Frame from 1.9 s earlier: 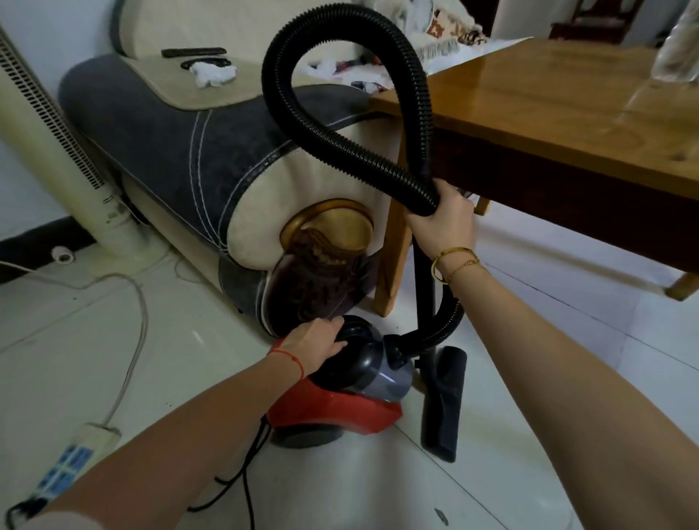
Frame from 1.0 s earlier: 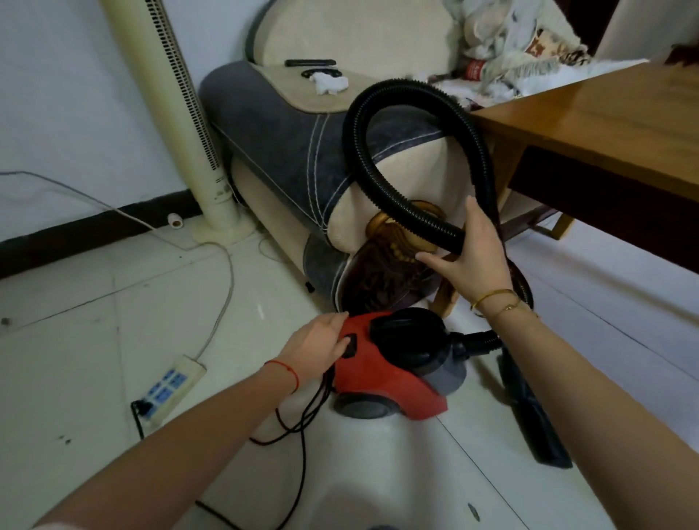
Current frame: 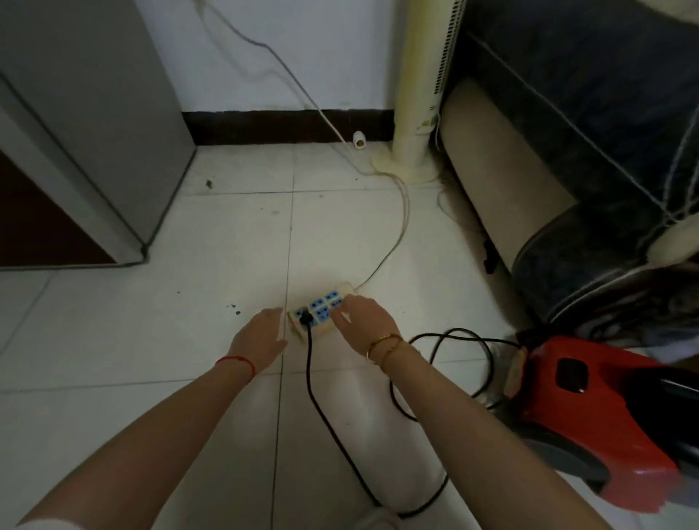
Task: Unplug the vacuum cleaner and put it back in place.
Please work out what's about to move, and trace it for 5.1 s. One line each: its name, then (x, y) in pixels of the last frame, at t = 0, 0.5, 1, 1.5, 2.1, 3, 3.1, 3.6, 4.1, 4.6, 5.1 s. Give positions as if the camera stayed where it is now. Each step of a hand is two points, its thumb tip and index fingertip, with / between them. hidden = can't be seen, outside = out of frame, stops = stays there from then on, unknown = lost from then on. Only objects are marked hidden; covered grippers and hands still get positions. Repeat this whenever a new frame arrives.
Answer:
red and black vacuum cleaner: (612, 415) (612, 415) (612, 415) (612, 415) (612, 415) (612, 415) (612, 415) (612, 415) (583, 420) (573, 418) (568, 421)
black power cord with plug: (410, 415) (329, 430) (330, 429) (399, 417) (411, 424) (442, 358) (473, 354) (510, 349) (510, 337) (500, 330) (496, 329)
left hand: (286, 334)/(278, 301) (302, 327)/(296, 305) (302, 329)/(297, 308) (310, 323)/(312, 315) (394, 381)/(378, 380) (492, 333)/(487, 336) (545, 342)/(544, 337) (682, 396)/outside outside outside outside
right hand: (333, 309)/(344, 314) (299, 302)/(314, 310) (300, 307)/(307, 313) (387, 305)/(385, 320) (431, 397)/(437, 400) (554, 389)/(536, 379) (624, 388)/(604, 374) outside outside outside outside

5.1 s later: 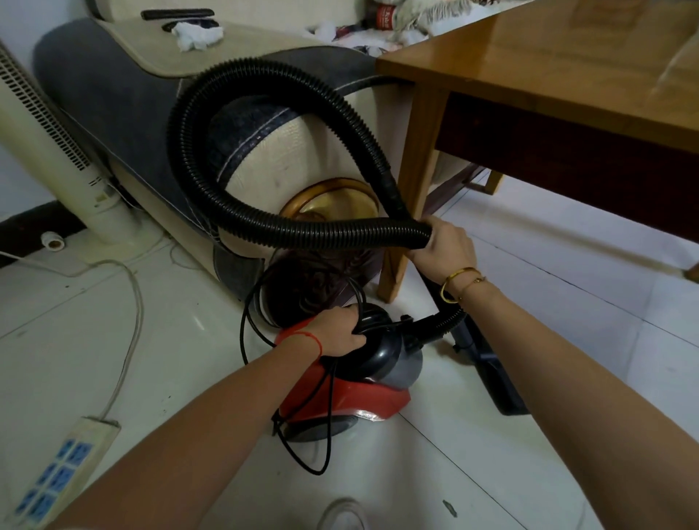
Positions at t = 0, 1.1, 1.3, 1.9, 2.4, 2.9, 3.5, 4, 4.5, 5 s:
red and black vacuum cleaner: (347, 372) (202, 244) (109, 125) hidden hidden hidden hidden hidden hidden hidden

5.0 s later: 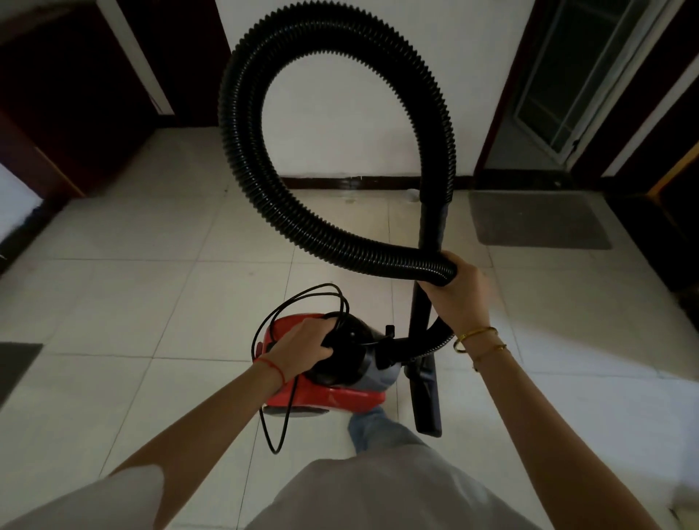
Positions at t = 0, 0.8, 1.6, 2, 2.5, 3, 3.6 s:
red and black vacuum cleaner: (330, 363) (309, 181) (310, 115) (324, 121) (333, 155) (334, 169) (332, 167)
black vacuum hose with nozzle: (377, 258) (332, 104) (330, 67) (339, 88) (345, 134) (342, 150) (340, 154)
black power cord with plug: (264, 328) (267, 161) (283, 100) (300, 112) (315, 148) (317, 165) (317, 164)
left hand: (333, 345)/(341, 326) (310, 171)/(316, 160) (312, 109)/(317, 105) (326, 119)/(328, 116) (335, 153)/(338, 150) (334, 167)/(338, 164) (338, 168)/(338, 161)
right hand: (420, 274)/(423, 260) (356, 109)/(358, 104) (347, 68)/(351, 62) (356, 86)/(359, 80) (359, 132)/(361, 127) (357, 148)/(359, 142) (348, 154)/(360, 142)

